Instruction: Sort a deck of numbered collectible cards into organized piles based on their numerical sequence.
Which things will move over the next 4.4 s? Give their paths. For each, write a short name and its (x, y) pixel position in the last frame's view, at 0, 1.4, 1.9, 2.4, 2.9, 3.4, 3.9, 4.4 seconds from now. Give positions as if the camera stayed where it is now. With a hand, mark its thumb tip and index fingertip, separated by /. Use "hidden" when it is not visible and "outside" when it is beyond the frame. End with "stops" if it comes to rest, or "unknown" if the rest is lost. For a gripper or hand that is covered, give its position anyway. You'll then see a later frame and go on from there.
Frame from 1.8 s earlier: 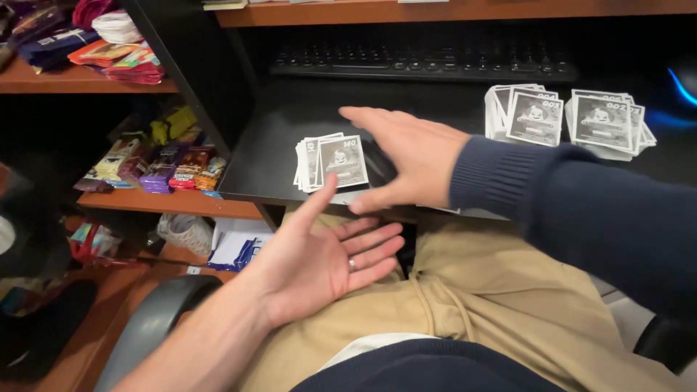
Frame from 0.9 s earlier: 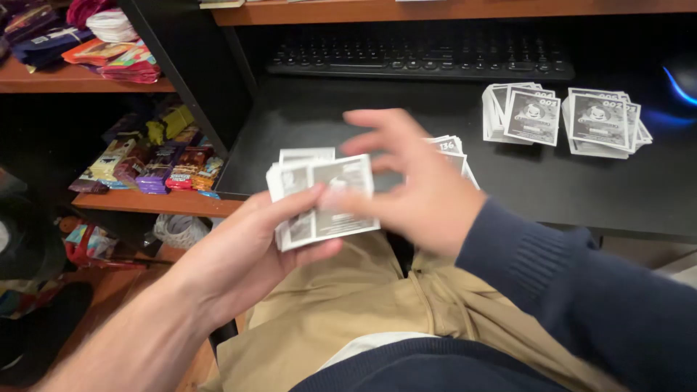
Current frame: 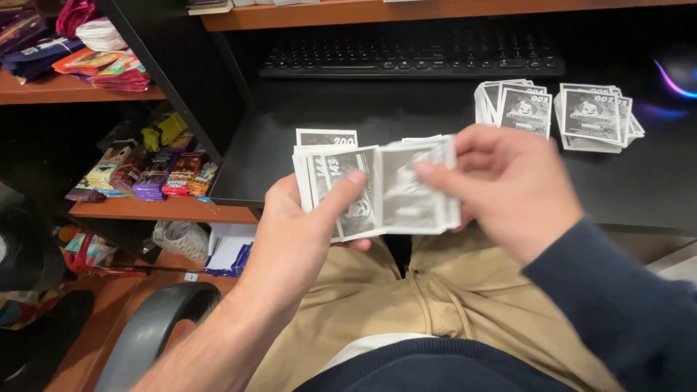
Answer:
stack of gray numbered cards (140-200): (346, 189) (370, 179) (371, 175) (377, 168) (378, 164) (388, 185) (380, 189) (389, 187)
left hand: (367, 179)/(370, 175) (390, 169)/(393, 167) (378, 165)/(384, 159) (389, 158)/(392, 153) (406, 160)/(394, 152) (412, 177)/(401, 171) (411, 180)/(405, 173) (417, 179)/(407, 177)
right hand: (418, 172)/(433, 175) (416, 153)/(436, 151) (438, 146)/(449, 100) (452, 118)/(417, 111) (399, 139)/(379, 164) (473, 140)/(424, 131) (455, 134)/(421, 131) (441, 126)/(409, 159)

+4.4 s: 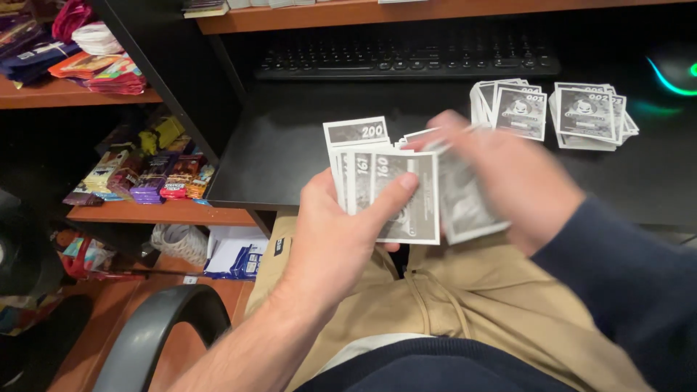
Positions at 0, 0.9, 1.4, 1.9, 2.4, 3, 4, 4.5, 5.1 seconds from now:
stack of gray numbered cards (140-200): (383, 187) (387, 184) (378, 190) (373, 177) (375, 182) (378, 178) (381, 178) (389, 180) (390, 176)
left hand: (410, 179)/(401, 177) (406, 177)/(406, 173) (407, 180)/(403, 170) (394, 169)/(393, 161) (396, 170)/(404, 157) (401, 168)/(395, 166) (397, 163)/(412, 164) (400, 166)/(402, 160) (411, 168)/(407, 159)
right hand: (434, 126)/(403, 158) (408, 155)/(438, 190) (457, 122)/(420, 121) (468, 116)/(420, 109) (427, 144)/(398, 141) (444, 126)/(433, 132) (429, 147)/(418, 168) (466, 124)/(425, 122) (423, 147)/(417, 171)

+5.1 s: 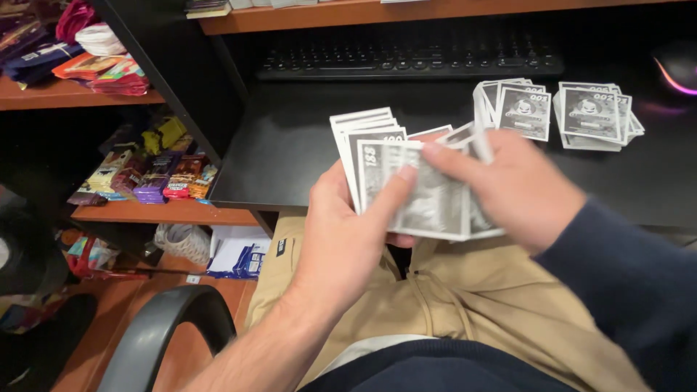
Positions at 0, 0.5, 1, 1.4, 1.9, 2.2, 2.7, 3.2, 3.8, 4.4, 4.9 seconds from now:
stack of gray numbered cards (140-200): (392, 181) (388, 182) (382, 178) (395, 177) (388, 169) (390, 168) (378, 157) (378, 161) (386, 161) (447, 154) (425, 162)
left hand: (414, 173)/(409, 164) (405, 177)/(399, 170) (394, 171)/(399, 171) (408, 174)/(410, 172) (407, 167)/(417, 167) (421, 175)/(409, 172) (385, 165)/(377, 161) (389, 162)/(387, 160) (398, 163)/(400, 169) (431, 190)/(440, 228) (417, 250)/(388, 285)
right hand: (425, 151)/(419, 175) (443, 149)/(422, 134) (456, 151)/(437, 157) (432, 159)/(422, 168) (439, 151)/(427, 155) (418, 134)/(423, 165) (480, 113)/(447, 102) (414, 126)/(396, 128) (438, 111)/(408, 105) (428, 114)/(404, 131) (416, 160)/(420, 122)

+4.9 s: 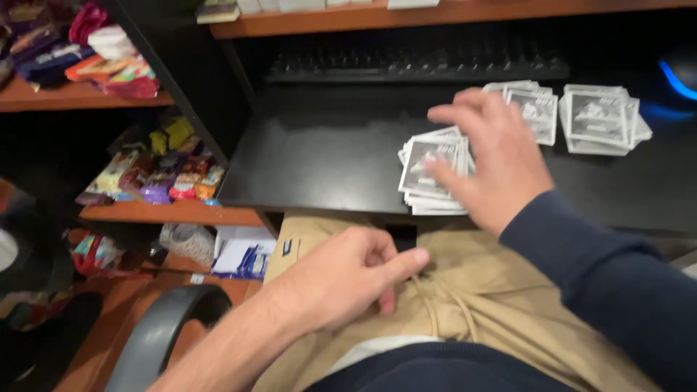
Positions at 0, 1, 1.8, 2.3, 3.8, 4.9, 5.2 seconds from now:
stack of gray numbered cards: (435, 187) (426, 221) (426, 269) (427, 264) (428, 216) (427, 216) (421, 219)
left hand: (426, 252)/(397, 287) (421, 207)/(448, 217) (450, 240)/(477, 241) (452, 239)/(472, 241) (453, 216)/(457, 193) (440, 213)/(438, 195) (447, 219)/(446, 197)
right hand: (425, 163)/(429, 125) (394, 271)/(394, 169) (414, 334)/(368, 202) (412, 324)/(377, 200) (433, 183)/(412, 215) (472, 171)/(442, 165) (485, 159)/(446, 141)

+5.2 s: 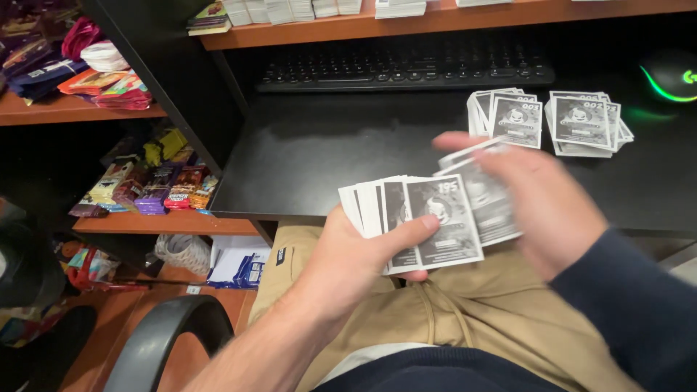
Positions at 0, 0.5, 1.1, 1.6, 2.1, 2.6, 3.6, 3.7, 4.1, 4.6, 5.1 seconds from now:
stack of gray numbered cards: (412, 222) (401, 219) (399, 214) (388, 200) (379, 191) (378, 199) (391, 204) (391, 204) (391, 204) (390, 204) (384, 202)
left hand: (436, 221)/(435, 200) (433, 218)/(430, 199) (435, 213)/(426, 192) (418, 201)/(422, 182) (410, 185)/(417, 167) (418, 194)/(419, 177) (425, 203)/(421, 180) (418, 204)/(416, 181) (425, 205)/(419, 181) (421, 199)/(416, 179) (414, 195)/(409, 180)
right hand: (472, 161)/(435, 145) (450, 166)/(428, 162) (426, 168)/(413, 171) (486, 133)/(450, 127) (458, 132)/(433, 119) (464, 138)/(436, 125) (402, 167)/(379, 171) (421, 164)/(395, 157) (400, 169)/(394, 184) (413, 150)/(396, 174) (433, 145)/(408, 156)

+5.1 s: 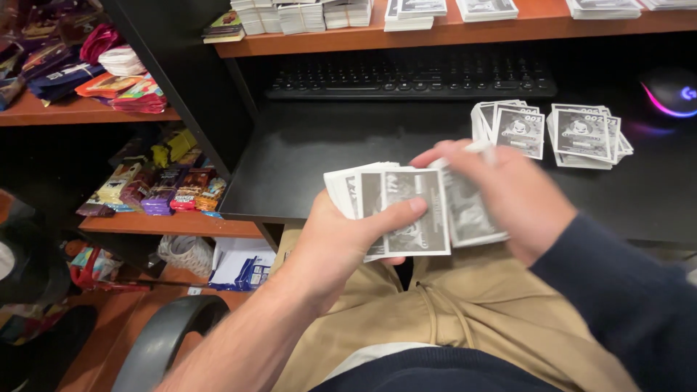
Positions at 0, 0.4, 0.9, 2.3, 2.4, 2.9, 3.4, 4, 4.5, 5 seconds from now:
stack of gray numbered cards: (392, 211) (382, 206) (394, 214) (405, 218) (408, 217) (407, 217) (405, 215) (400, 206) (403, 209) (397, 208)
left hand: (422, 205)/(416, 191) (415, 197)/(412, 185) (418, 205)/(426, 188) (436, 217)/(432, 198) (432, 217)/(430, 201) (433, 216)/(435, 194) (427, 215)/(434, 193) (428, 207)/(429, 189) (438, 206)/(438, 182) (431, 208)/(424, 192)
right hand: (440, 158)/(415, 167) (464, 154)/(436, 152) (447, 169)/(422, 162) (422, 176)/(405, 184) (418, 184)/(405, 200) (416, 186)/(407, 208) (420, 181)/(406, 187) (411, 172)/(397, 188) (420, 174)/(405, 180) (450, 162)/(416, 158)

